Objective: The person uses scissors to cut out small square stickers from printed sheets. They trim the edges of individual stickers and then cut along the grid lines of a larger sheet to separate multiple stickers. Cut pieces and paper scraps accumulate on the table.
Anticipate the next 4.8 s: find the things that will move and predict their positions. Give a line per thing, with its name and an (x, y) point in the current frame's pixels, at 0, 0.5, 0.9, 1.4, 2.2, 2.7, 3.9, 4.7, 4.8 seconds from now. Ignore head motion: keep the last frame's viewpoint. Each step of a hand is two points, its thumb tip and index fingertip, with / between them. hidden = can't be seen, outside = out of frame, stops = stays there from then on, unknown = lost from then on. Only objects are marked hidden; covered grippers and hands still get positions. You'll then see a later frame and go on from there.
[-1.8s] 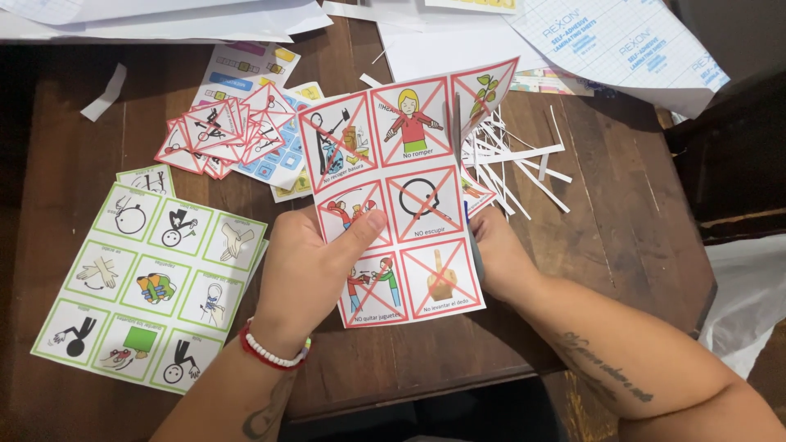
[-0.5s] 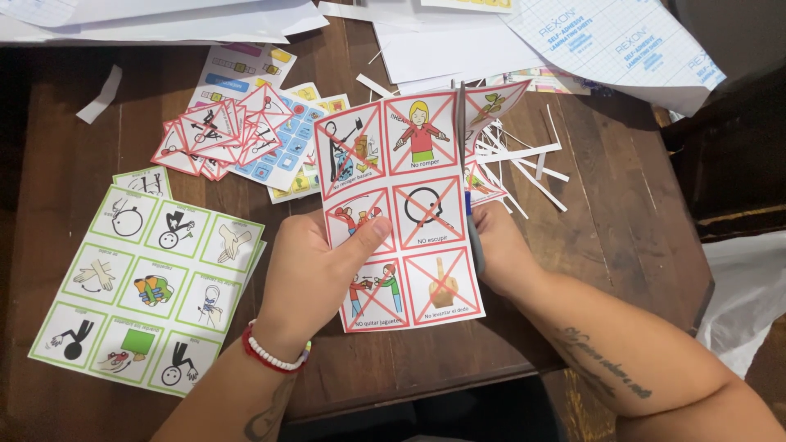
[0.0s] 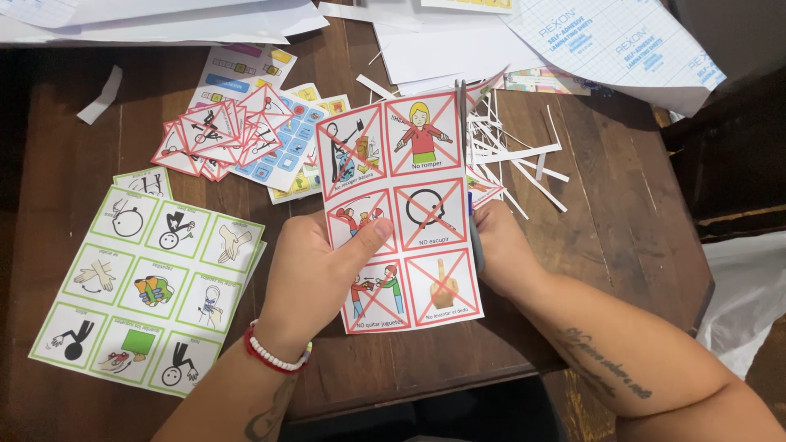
blue and gray scissors: (468, 190) (467, 173) (481, 170) (510, 145) (545, 164) (419, 232) (412, 238) (427, 226) (430, 225)
red-bordered sticker sheet with finger picture: (399, 211) (385, 198) (350, 174) (381, 245) (373, 168) (252, 146) (306, 166) (352, 171) (355, 172)
three-sticker strip with plant picture: (481, 145) (460, 146) stops
two-sticker strip with litter and girl pictures: hidden hidden hidden hidden hidden hidden (412, 111) (450, 131) (452, 133)
left hand: (386, 223)/(392, 219) (371, 212)/(374, 207) (339, 187)/(334, 197) (362, 243)/(358, 252) (403, 224)/(407, 248) (316, 183)/(345, 207) (358, 211)/(375, 223) (392, 227)/(399, 240) (393, 229)/(402, 244)
right hand: (423, 234)/(422, 242) (435, 219)/(439, 236) (428, 217)/(433, 214) (456, 185)/(451, 192) (472, 174)/(481, 176) (415, 286)/(394, 261) (396, 299)/(415, 299) (409, 280)/(425, 291) (413, 279)/(424, 289)

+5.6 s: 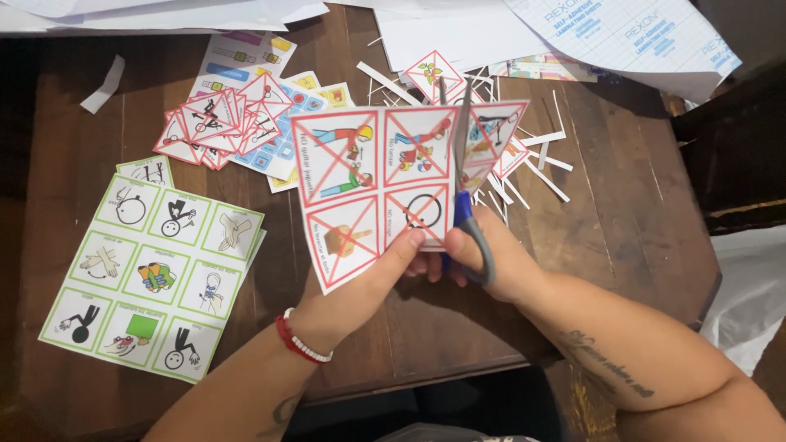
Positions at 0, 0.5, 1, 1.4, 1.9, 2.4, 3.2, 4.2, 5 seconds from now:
blue and gray scissors: (462, 190) (471, 175) (446, 192) (416, 227) (414, 223) (414, 224) (422, 220) (435, 210) (449, 200)
red-bordered sticker sheet with finger picture: (378, 190) (369, 176) (317, 98) (357, 114) (362, 119) (359, 120) (347, 146) (378, 162) (401, 170)
two-sticker strip with litter and girl pictures: (488, 147) (438, 256) stops
two-sticker strip with throwing and spitting pictures: hidden hidden hidden hidden hidden (421, 87) (441, 97) (469, 116) (480, 132)
left hand: (435, 231)/(427, 240) (416, 218)/(411, 246) (312, 158)/(333, 189) (335, 178)/(351, 201) (341, 182)/(354, 216) (340, 184)/(347, 228) (355, 193)/(372, 207) (386, 206)/(398, 218) (405, 215)/(414, 237)
right hand: (433, 233)/(424, 259) (422, 218)/(438, 231) (444, 235)/(414, 237) (415, 293)/(424, 283) (413, 285)/(429, 282) (411, 285)/(434, 285) (414, 280)/(427, 283) (419, 264)/(439, 276) (431, 254)/(431, 262)

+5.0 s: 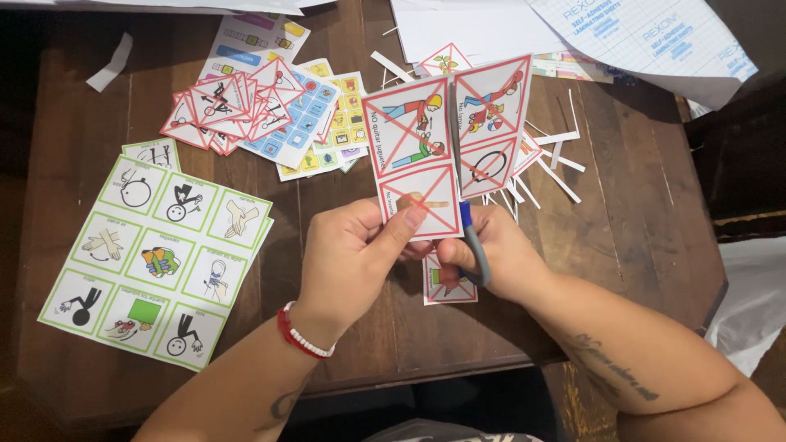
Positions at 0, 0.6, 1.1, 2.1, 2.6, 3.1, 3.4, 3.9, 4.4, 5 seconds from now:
blue and gray scissors: (462, 196) (435, 223) (437, 223) (460, 180) (469, 163) (493, 153) (507, 153) (429, 231) stops
red-bordered sticker sheet with finger picture: (415, 165) (380, 210) (386, 224) (346, 183) (370, 157) (375, 156) (393, 192) (314, 183) (328, 191) (329, 190)
two-sticker strip with throwing and spitting pictures: (491, 129) (448, 159) (456, 169) (427, 140) stops
left hand: (419, 210)/(425, 233) (363, 178)/(376, 206) (363, 194)/(372, 228) (321, 166)/(334, 192) (349, 156)/(352, 160) (377, 164)/(376, 166) (417, 214)/(405, 198) (380, 191)/(380, 174) (390, 197)/(397, 189) (390, 198)/(393, 174)
right hand: (442, 251)/(439, 259) (416, 276)/(436, 284) (419, 286)/(421, 264) (427, 218)/(445, 245) (422, 213)/(426, 205) (440, 207)/(436, 199) (448, 203)/(453, 203) (445, 282)/(401, 273) (428, 283)/(420, 286) (428, 280)/(421, 280)

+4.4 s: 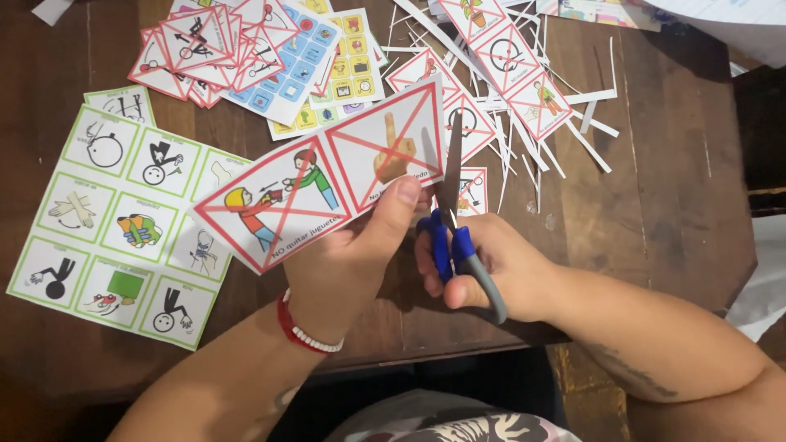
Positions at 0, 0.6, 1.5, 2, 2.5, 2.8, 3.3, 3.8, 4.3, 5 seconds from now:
blue and gray scissors: (447, 223) (451, 219) (450, 214) (450, 210) (455, 210) (455, 207) (455, 208) (460, 202) (549, 130) (455, 211)
red-bordered sticker sheet with finger picture: (329, 172) (330, 170) (323, 171) (322, 170) (333, 176) (338, 179) (339, 179) (346, 185) (401, 188) (321, 98)
left hand: (408, 182)/(415, 170) (407, 182)/(410, 150) (403, 180)/(414, 163) (405, 180)/(407, 150) (412, 189)/(417, 168) (415, 187)/(418, 164) (420, 191)/(418, 165) (420, 196)/(422, 173) (422, 194)/(439, 186) (371, 171)/(370, 173)
right hand: (455, 296)/(436, 284) (453, 289)/(437, 276) (446, 288)/(452, 280) (438, 279)/(456, 282) (451, 286)/(453, 278) (445, 278)/(450, 278) (438, 273)/(453, 276) (443, 267)/(456, 272) (481, 187)/(469, 181) (465, 288)/(417, 251)

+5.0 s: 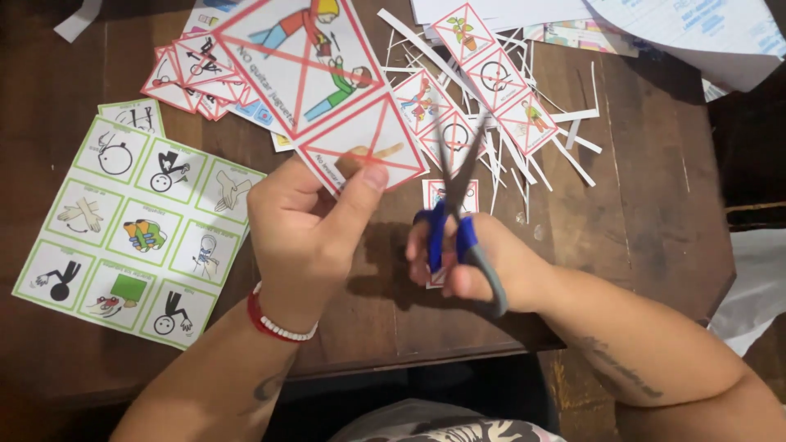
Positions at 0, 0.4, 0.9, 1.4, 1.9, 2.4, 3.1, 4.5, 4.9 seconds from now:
blue and gray scissors: (451, 211) (438, 227) (441, 223) (441, 220) (442, 217) (440, 212) (442, 212) (426, 226) (436, 223)
red-bordered sticker sheet with finger picture: (329, 104) (330, 107) (346, 110) (347, 107) (345, 109) (342, 106) (343, 106) (317, 157) (359, 171)
left hand: (373, 171)/(372, 174) (369, 170)/(364, 169) (386, 174)/(380, 174) (386, 173)/(384, 174) (386, 172)/(383, 173) (386, 170)/(384, 172) (386, 168)/(385, 172) (335, 150)/(353, 193) (374, 166)/(377, 194)
right hand: (459, 281)/(415, 251) (452, 303)/(429, 285) (447, 291)/(433, 281) (447, 288)/(440, 282) (444, 286)/(442, 282) (432, 281)/(443, 283) (425, 272)/(441, 278) (423, 294)/(450, 285) (434, 290)/(449, 285)

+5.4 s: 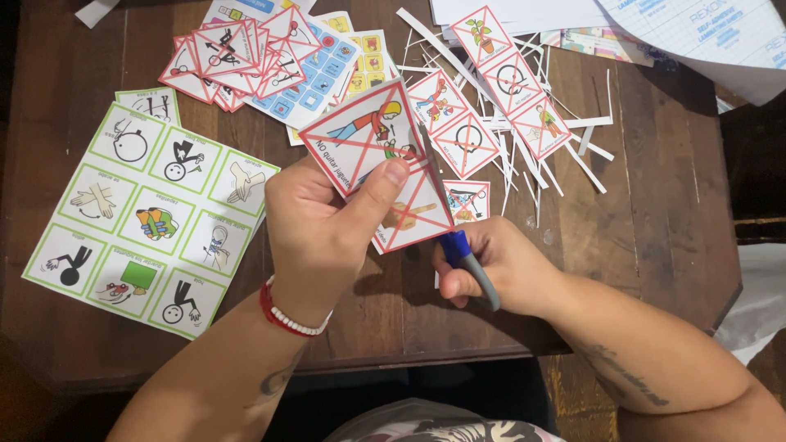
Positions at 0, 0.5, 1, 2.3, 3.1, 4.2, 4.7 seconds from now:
red-bordered sticker sheet with finger picture: (381, 169) (379, 170) (382, 176) (371, 187) (393, 202) (400, 207) (398, 207)
left hand: (398, 165)/(400, 187) (395, 165)/(398, 207) (400, 170)/(404, 207) (376, 154)/(359, 213) (400, 169)/(377, 215) (410, 175)/(386, 218) (413, 173)/(404, 209)
right hand: (442, 289)/(462, 294) (437, 287)/(461, 294) (432, 282)/(456, 288) (423, 279)/(456, 293) (429, 277)/(437, 281) (427, 276)/(442, 280) (430, 259)/(450, 275)

